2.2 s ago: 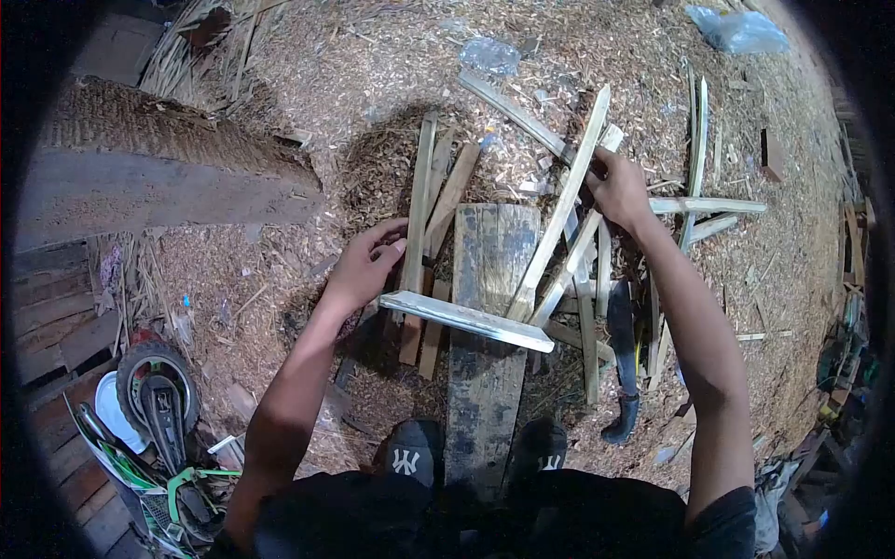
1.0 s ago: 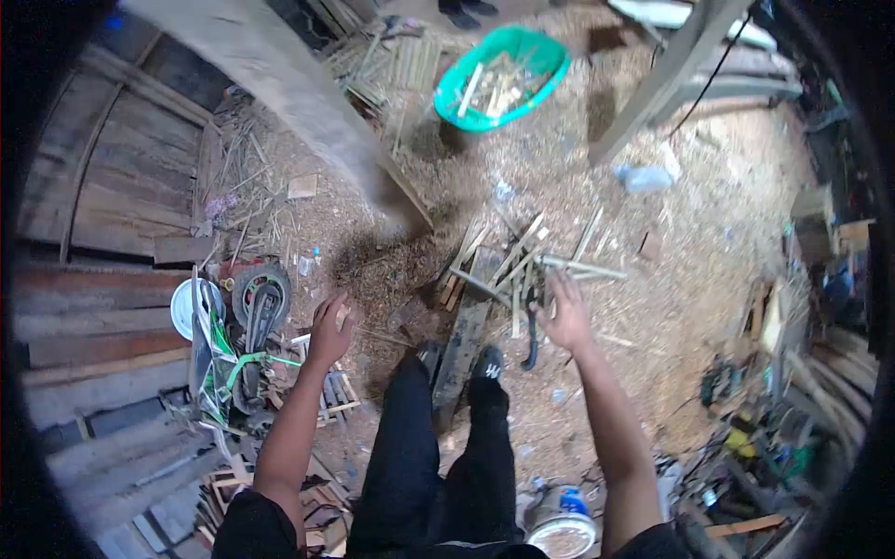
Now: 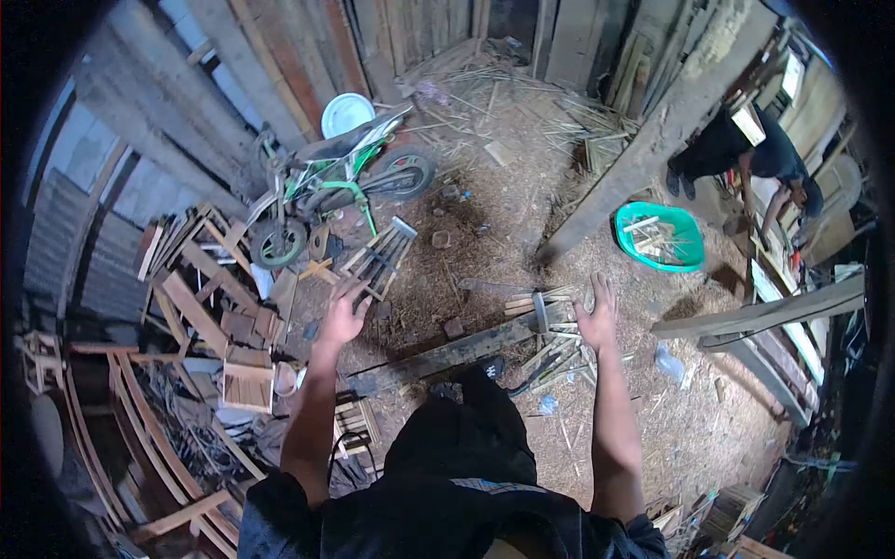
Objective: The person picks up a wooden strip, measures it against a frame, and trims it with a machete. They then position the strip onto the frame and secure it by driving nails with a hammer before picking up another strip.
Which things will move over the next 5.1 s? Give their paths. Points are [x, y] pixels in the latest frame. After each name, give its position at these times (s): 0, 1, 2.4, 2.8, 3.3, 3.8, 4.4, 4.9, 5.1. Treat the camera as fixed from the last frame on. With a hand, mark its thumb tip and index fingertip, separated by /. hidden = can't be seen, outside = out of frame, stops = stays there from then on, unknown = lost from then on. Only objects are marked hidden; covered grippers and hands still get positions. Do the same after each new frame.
left hand: [368, 302]/[367, 282] [278, 338]/[271, 323] [361, 107]/[364, 101] [372, 73]/[373, 68] [414, 42]/[413, 39] [443, 14]/[442, 11] [456, 1]/outside outside outside
right hand: [576, 299]/[595, 273] [534, 271]/[555, 240] [529, 93]/[537, 75] [535, 61]/[544, 47] [549, 48]/[558, 39] [552, 20]/[557, 12] [543, 8]/[550, 4] [546, 1]/outside [550, 3]/outside

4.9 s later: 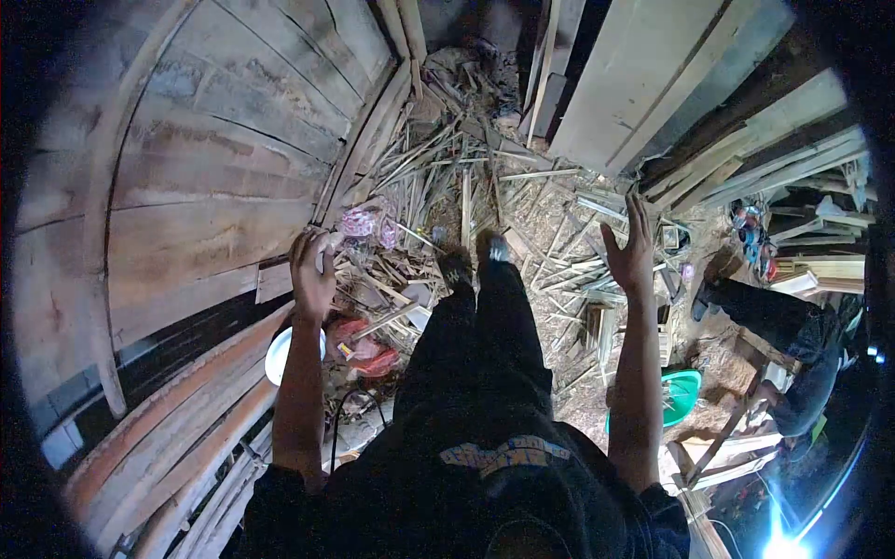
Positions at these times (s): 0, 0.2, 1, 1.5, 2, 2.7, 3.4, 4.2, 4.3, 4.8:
long greyish wooden strip: hidden hidden hidden [442, 181] [442, 181] [450, 170] [485, 179] [486, 190] stops
left hand: [327, 248]/[325, 235] [332, 227]/[330, 213] [386, 184]/[387, 172] [416, 188]/[417, 178] [424, 188]/[426, 179] [448, 181]/[447, 178] [472, 149]/[473, 153] [472, 144]/[471, 155] [470, 144]/[471, 156] [464, 149]/[461, 156]
right hand: [606, 225]/[630, 195] [614, 205]/[635, 177] [542, 172]/[553, 154] [490, 180]/[493, 165] [510, 183]/[506, 175] [510, 180]/[515, 175] [496, 204]/[497, 201] [506, 216]/[510, 229] [507, 215]/[509, 228] [516, 215]/[522, 227]

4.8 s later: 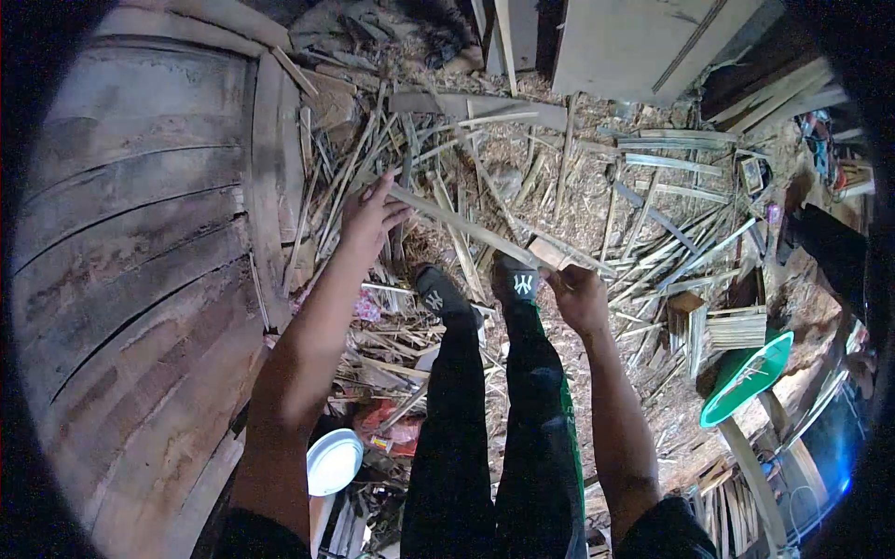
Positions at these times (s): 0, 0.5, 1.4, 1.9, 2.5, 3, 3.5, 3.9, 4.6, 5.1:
broad pale wooden strip: [675, 144] [675, 144] [675, 144] [664, 155] [691, 191] [699, 252] [668, 533] outside outside outside
long greyish wooden strip: [470, 228] [491, 211] [527, 225] [527, 225] [527, 225] [527, 225] hidden hidden hidden hidden
left hand: [387, 175]/[392, 181] [406, 169]/[395, 164] [463, 153]/[443, 136] [455, 149]/[445, 129] [495, 179]/[489, 150] [527, 213]/[521, 154] [706, 459]/[711, 422] [707, 548]/[723, 515] outside outside
right hand: [547, 274]/[562, 286] [585, 244]/[589, 243] [623, 159]/[639, 145] [618, 166]/[634, 150] [665, 215]/[675, 212] [727, 373]/[716, 365] outside outside outside outside

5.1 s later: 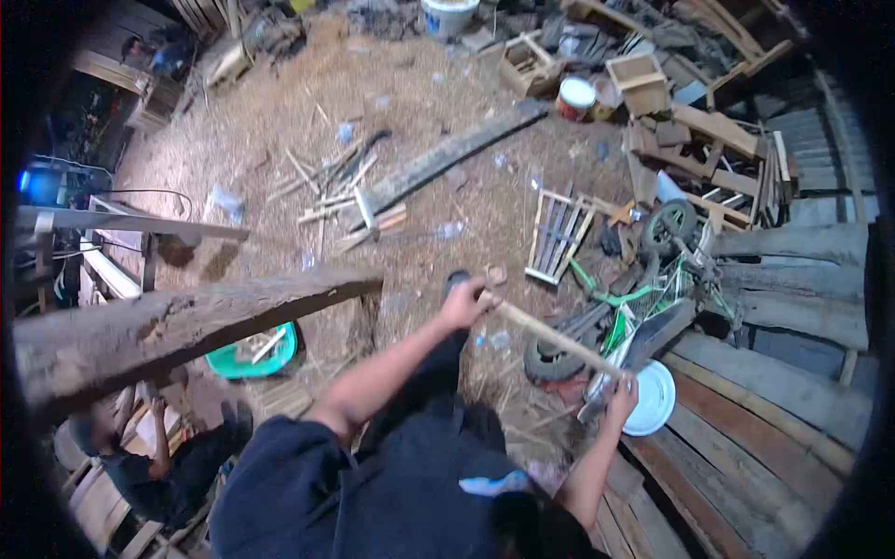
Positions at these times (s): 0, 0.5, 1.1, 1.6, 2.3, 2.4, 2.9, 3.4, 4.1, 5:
broad pale wooden strip: [555, 337] [580, 182] outside outside outside outside outside outside [330, 38] [258, 102]
left hand: [499, 307]/[493, 305] [505, 160]/[505, 162] [440, 15]/[432, 17] outside outside outside outside [536, 53]/[540, 71] [462, 92]/[468, 104] [391, 123]/[397, 133]
right hand: [626, 375]/[625, 372] [680, 243]/[677, 250] [581, 19]/[582, 18] outside outside outside outside outside [315, 17]/[302, 25] [254, 76]/[246, 83]

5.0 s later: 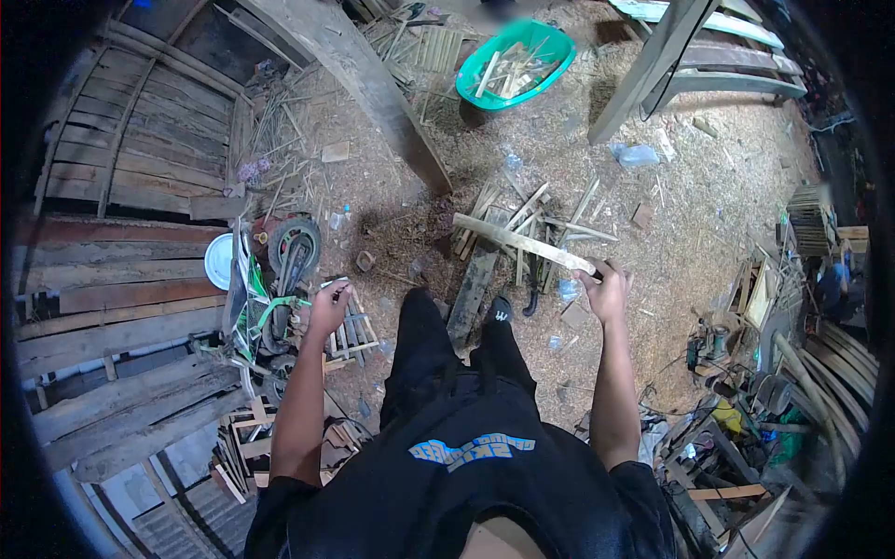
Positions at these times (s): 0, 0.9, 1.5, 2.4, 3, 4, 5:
U-shaped wooden frame: [489, 235] [489, 235] [489, 235] [489, 235] [489, 235] [485, 235] [474, 247]
broad pale wooden strip: [527, 245] [408, 189] [437, 228] [543, 228] [519, 232] [504, 241] [504, 241]
left hand: [350, 290]/[349, 286] [317, 226]/[320, 223] [329, 238]/[328, 237] [392, 255]/[390, 255] [461, 218]/[460, 216] [475, 218]/[477, 224] [463, 231]/[466, 228]
right hand: [579, 273]/[591, 262] [535, 260]/[555, 252] [549, 288]/[571, 281] [577, 282]/[589, 275] [553, 257]/[559, 252] [508, 228]/[512, 231] [501, 240]/[506, 238]

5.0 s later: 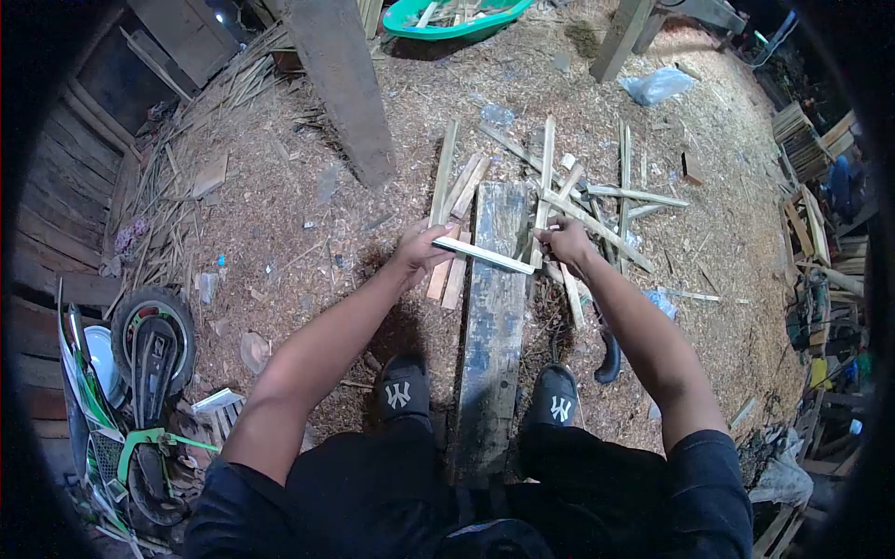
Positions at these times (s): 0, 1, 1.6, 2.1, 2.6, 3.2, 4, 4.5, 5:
U-shaped wooden frame: [482, 256] [478, 244] [473, 253] [452, 243] [458, 248] [467, 252] [479, 258] stops
pointed pale wooden strip: [636, 196] [636, 196] [636, 196] [628, 196] [604, 166] [581, 165] [560, 186] [563, 190] [567, 192]
left hand: [444, 226]/[447, 223] [434, 240]/[427, 217] [430, 239]/[425, 221] [408, 227]/[417, 224] [413, 234]/[410, 218] [422, 231]/[431, 217] [436, 229]/[444, 216] stops
right hand: [533, 232]/[539, 230] [526, 199]/[526, 197] [560, 181]/[558, 181] [590, 191]/[588, 194] [578, 192]/[579, 185] [564, 198]/[562, 186] [541, 230]/[526, 229] stops

